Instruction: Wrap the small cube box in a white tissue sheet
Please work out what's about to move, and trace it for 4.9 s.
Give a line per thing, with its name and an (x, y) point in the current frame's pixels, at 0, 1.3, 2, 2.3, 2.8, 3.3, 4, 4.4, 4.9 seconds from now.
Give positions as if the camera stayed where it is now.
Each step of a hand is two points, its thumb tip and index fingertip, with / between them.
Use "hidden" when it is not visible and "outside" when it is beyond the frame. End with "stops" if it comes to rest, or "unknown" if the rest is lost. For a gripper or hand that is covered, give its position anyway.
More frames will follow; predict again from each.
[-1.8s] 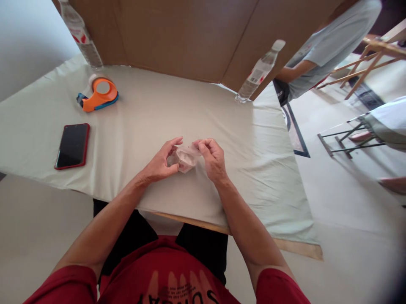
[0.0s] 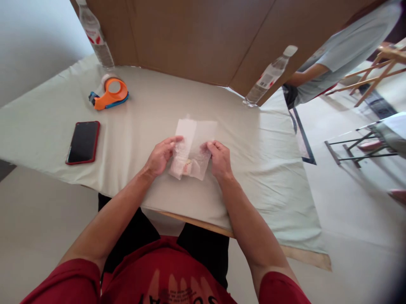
small cream cube box: (185, 167) (186, 166) (233, 160) (233, 160) (233, 160) (233, 160) (214, 153) (195, 155) (189, 157)
right hand: (204, 142)/(202, 149) (185, 174)/(181, 156) (234, 157)/(237, 145) (184, 160)/(182, 150) (184, 160)/(185, 148) (195, 155)/(189, 146) (211, 162)/(213, 147) (194, 163)/(194, 146) (188, 164)/(188, 150)

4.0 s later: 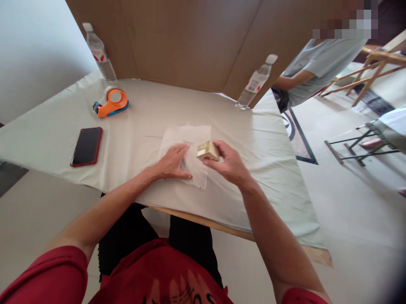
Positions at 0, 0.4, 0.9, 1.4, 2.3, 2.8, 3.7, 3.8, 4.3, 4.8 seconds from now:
small cream cube box: (207, 152) (191, 155) (186, 157) (186, 158) (185, 155) (187, 153) (187, 157) stops
white tissue sheet: (185, 155) (186, 153) (186, 153) (186, 152) (186, 148) (187, 141) (185, 147) (185, 146) (184, 147) (188, 142)
left hand: (189, 175)/(191, 147) (179, 170)/(182, 148) (179, 174)/(181, 146) (179, 173)/(181, 146) (177, 163)/(177, 164) (182, 156)/(180, 158) (183, 154)/(181, 150) stops
right hand: (204, 160)/(206, 146) (190, 163)/(190, 147) (185, 164)/(185, 151) (184, 164)/(184, 151) (186, 161)/(186, 148) (191, 157)/(194, 158) (192, 152)/(195, 157) (192, 151)/(195, 157) (202, 148)/(203, 152) (183, 161)/(178, 158)

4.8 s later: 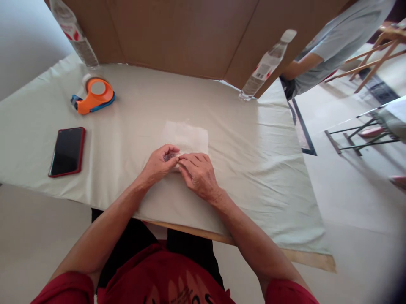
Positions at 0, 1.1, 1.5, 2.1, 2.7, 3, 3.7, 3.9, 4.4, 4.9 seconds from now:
white tissue sheet: (186, 144) (180, 146) (180, 148) (184, 147) (187, 148) (182, 148) (191, 147) (192, 148) (192, 152) (192, 152)
left hand: (181, 158)/(179, 153) (159, 157)/(155, 151) (161, 157)/(157, 154) (171, 152)/(166, 154) (174, 148)/(167, 151) (170, 150)/(164, 153) (180, 148)/(174, 147) (177, 151)/(178, 149) (181, 162)/(184, 162) (181, 163)/(187, 157)
right hand: (181, 166)/(175, 163) (176, 167)/(174, 161) (176, 167)/(174, 160) (176, 166)/(173, 161) (178, 167)/(176, 164) (178, 168)/(174, 162) (179, 170)/(175, 163) (186, 170)/(178, 163) (208, 156)/(211, 151) (202, 158)/(215, 144)

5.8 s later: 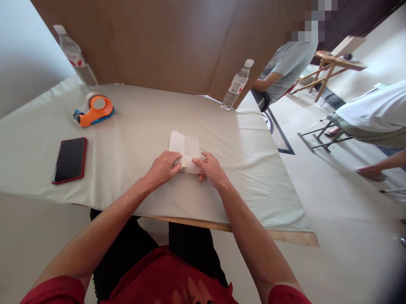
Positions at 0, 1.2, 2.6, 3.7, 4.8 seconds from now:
small cream cube box: (186, 163) (187, 169) (182, 164) (182, 164) (177, 164)
white tissue sheet: (186, 152) (184, 153) (182, 156) (182, 154) (180, 164)
left hand: (178, 163)/(182, 159) (183, 168)/(187, 167) (183, 165)/(187, 156) (183, 165)/(186, 162) (183, 165)/(181, 157)
right hand: (193, 158)/(199, 152) (188, 160)/(189, 151) (187, 155)/(179, 157) (181, 143)/(181, 144) (185, 164)/(181, 165)

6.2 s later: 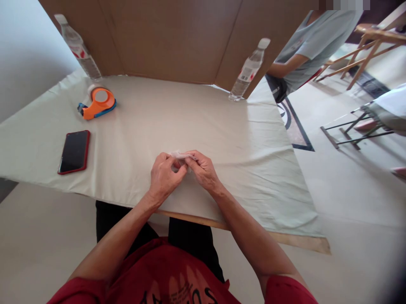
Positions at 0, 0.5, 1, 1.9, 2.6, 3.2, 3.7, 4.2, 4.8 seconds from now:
small cream cube box: (178, 165) (179, 163) (176, 162) (180, 168) (180, 155) stops
white tissue sheet: (179, 160) (180, 159) (178, 161) (181, 168) (180, 151) stops
left hand: (183, 163)/(179, 168) (177, 164)/(176, 169) (178, 165)/(176, 166) (175, 170)/(181, 155) (180, 147)/(174, 155) (179, 151)/(172, 132) (179, 152)/(176, 145) (180, 154)/(177, 148) (180, 156)/(176, 152)
right hand: (184, 157)/(180, 159) (185, 157)/(179, 159) (184, 163)/(176, 164) (187, 170)/(177, 167) (178, 158)/(180, 137) (185, 147)/(190, 135) (181, 154)/(183, 144) stops

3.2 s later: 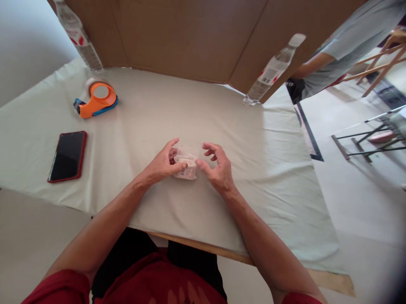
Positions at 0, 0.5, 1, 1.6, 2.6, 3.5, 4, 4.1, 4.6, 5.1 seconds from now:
left hand: (187, 164)/(179, 139) (187, 166)/(183, 154) (188, 168)/(184, 159) (188, 171)/(182, 163) (187, 179)/(184, 168) (188, 182)/(186, 169) (188, 181)/(191, 167) (187, 180)/(191, 167) (187, 180)/(189, 168) (187, 176)/(188, 165)
right hand: (194, 161)/(199, 146) (188, 168)/(191, 154) (189, 170)/(190, 155) (190, 169)/(191, 156) (194, 162)/(196, 174) (192, 164)/(192, 174) (189, 162)/(190, 173) (190, 162)/(190, 172) (192, 159)/(191, 153) (193, 159)/(191, 163)

